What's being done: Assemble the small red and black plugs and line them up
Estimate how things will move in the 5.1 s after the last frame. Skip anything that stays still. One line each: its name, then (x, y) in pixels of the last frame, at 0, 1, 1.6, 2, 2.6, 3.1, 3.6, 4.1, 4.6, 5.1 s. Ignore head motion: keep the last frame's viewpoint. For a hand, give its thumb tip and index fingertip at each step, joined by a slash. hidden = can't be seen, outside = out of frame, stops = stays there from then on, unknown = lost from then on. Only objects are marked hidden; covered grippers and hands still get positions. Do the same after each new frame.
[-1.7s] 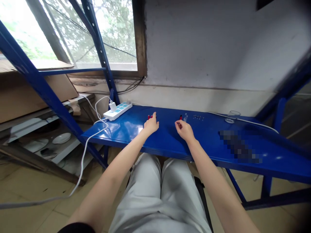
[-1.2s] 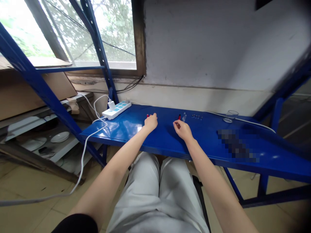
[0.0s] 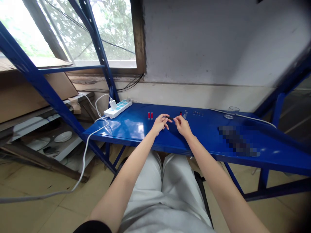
black plug cap: (168, 118) (168, 118) (169, 119) (163, 117) (167, 119) (177, 116) (178, 117) (179, 117) hidden hidden
clear plug body for black cap: (173, 118) (171, 120) (172, 120) (170, 119) (187, 119) (185, 119) (184, 119) (185, 120) hidden hidden
left hand: (169, 118)/(169, 116) (168, 117)/(168, 117) (170, 119)/(169, 117) (167, 116)/(165, 117) (171, 121)/(168, 120) (179, 119)/(177, 119) (181, 119)/(179, 120) (176, 117)/(174, 114) (153, 112)/(153, 109) (152, 114)/(152, 114)
right hand: (175, 119)/(175, 121) (173, 121)/(172, 119) (173, 121)/(171, 119) (173, 122)/(172, 121) (187, 121)/(187, 121) (185, 120)/(186, 121) (185, 120)/(186, 121) (184, 121)/(186, 122) (184, 116)/(186, 116) (182, 117)/(184, 115)

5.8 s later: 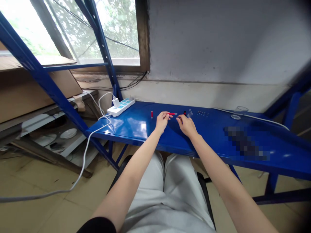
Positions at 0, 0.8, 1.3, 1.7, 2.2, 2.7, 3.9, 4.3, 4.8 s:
red plug cap: (172, 114) (174, 117) (173, 118) (170, 116) (172, 119) (177, 121) (184, 117) stops
clear plug body for red cap: (176, 115) (177, 117) (176, 119) (175, 118) (180, 117) (190, 119) (190, 119) (190, 119) hidden
clear plug body for red cap: (152, 117) (152, 117) (152, 117) (152, 117) (152, 117) (152, 117) (152, 117) (152, 117) (159, 118)
left hand: (169, 114)/(170, 113) (171, 116)/(172, 115) (172, 116)/(172, 116) (170, 115)/(170, 116) (174, 119)/(173, 119) (179, 122)/(179, 121) (186, 120)/(184, 121) (182, 114)/(180, 109) (156, 112)/(154, 109)
right hand: (177, 118)/(177, 117) (178, 118)/(177, 117) (176, 120)/(175, 118) (176, 120)/(175, 119) (182, 120)/(183, 120) (191, 122)/(192, 122) (190, 121)/(190, 123) (189, 121)/(192, 122) (193, 117)/(196, 115)

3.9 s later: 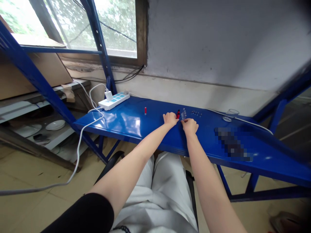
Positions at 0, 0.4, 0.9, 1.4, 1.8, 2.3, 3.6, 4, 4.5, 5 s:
red plug cap: (145, 109) (145, 109) (151, 111) (156, 114) (161, 116) (165, 117) (177, 119) (178, 119) (178, 118) (176, 116)
clear plug body for red cap: (145, 113) (145, 113) (152, 115) (159, 116) (165, 118) (168, 119) (183, 120) (183, 121) (184, 121) (180, 119)
left hand: (178, 119)/(176, 120) (176, 113)/(174, 107) (149, 110)/(148, 106) unknown
right hand: (182, 121)/(183, 123) (182, 121)/(185, 122) (186, 117)/(189, 115) (178, 117)/(179, 116) (169, 119)/(169, 120) (168, 120)/(167, 121) (183, 123)/(184, 125) (183, 123)/(184, 125) (184, 124)/(184, 125) (180, 122)/(180, 123)

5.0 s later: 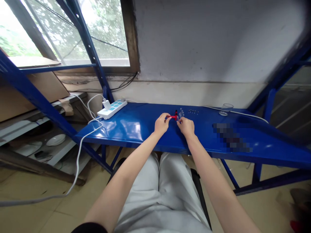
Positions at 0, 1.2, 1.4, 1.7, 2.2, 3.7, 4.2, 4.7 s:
red plug cap: (173, 117) (174, 120) (173, 121) (172, 121) (169, 120) (145, 115) stops
clear plug body for red cap: (178, 119) (177, 122) (176, 122) (175, 123) (173, 123) (145, 119) stops
left hand: (170, 117)/(171, 116) (172, 121)/(174, 117) (171, 122)/(172, 120) (170, 120)/(169, 118) (170, 124)/(170, 123) (150, 119)/(141, 112) (155, 125)/(155, 127) (169, 125)/(171, 120)
right hand: (178, 122)/(179, 123) (175, 122)/(175, 123) (174, 123)/(174, 123) (171, 124)/(172, 125) (172, 123)/(172, 125) (171, 122)/(170, 124) (180, 122)/(179, 124) (183, 123)/(183, 123)

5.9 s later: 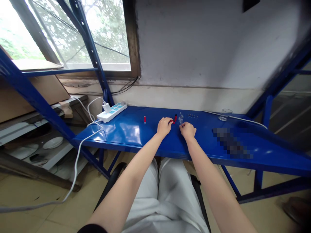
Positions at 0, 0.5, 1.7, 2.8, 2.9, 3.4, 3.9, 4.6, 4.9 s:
black plug cap: hidden hidden (168, 117) hidden hidden (168, 116) (164, 123) (164, 121) (168, 120)
red plug cap: (174, 120) (174, 121) (165, 123) (150, 119) stops
clear plug body for black cap: hidden hidden hidden hidden hidden (180, 121) (181, 122) (171, 123) (172, 124)
clear plug body for red cap: (180, 123) (179, 123) (167, 125) (150, 123) stops
left hand: (172, 121)/(174, 121) (171, 120)/(171, 120) (154, 114)/(155, 117) (170, 115)/(171, 110) (170, 117)/(170, 112) (167, 117)/(168, 117) (167, 123)/(165, 122) (165, 121)/(165, 120) (168, 124)/(169, 117)
right hand: (181, 126)/(181, 127) (179, 127)/(179, 128) (162, 126)/(164, 127) (184, 122)/(185, 123) (184, 123)/(187, 124) (180, 123)/(182, 123) (180, 124)/(181, 125) (173, 126)/(174, 128) (173, 126)/(174, 128)

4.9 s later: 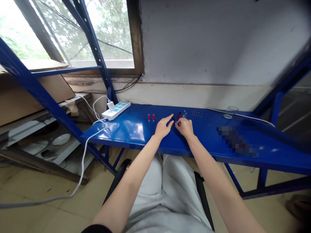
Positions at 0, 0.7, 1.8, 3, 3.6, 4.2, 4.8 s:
black plug cap: (173, 118) (173, 122) (162, 117) hidden (158, 116) stops
clear plug body for black cap: (176, 122) (176, 123) (162, 121) hidden (158, 120) stops
left hand: (172, 122)/(174, 115) (172, 123)/(173, 121) (148, 116)/(150, 116) (156, 116)/(158, 117) (172, 125)/(172, 129) (177, 128)/(178, 124) (179, 119)/(181, 114)
right hand: (178, 124)/(178, 125) (177, 123)/(177, 124) (161, 122)/(161, 122) (166, 116)/(167, 119) (185, 122)/(187, 123) (183, 119)/(186, 119) (183, 119)/(185, 119)

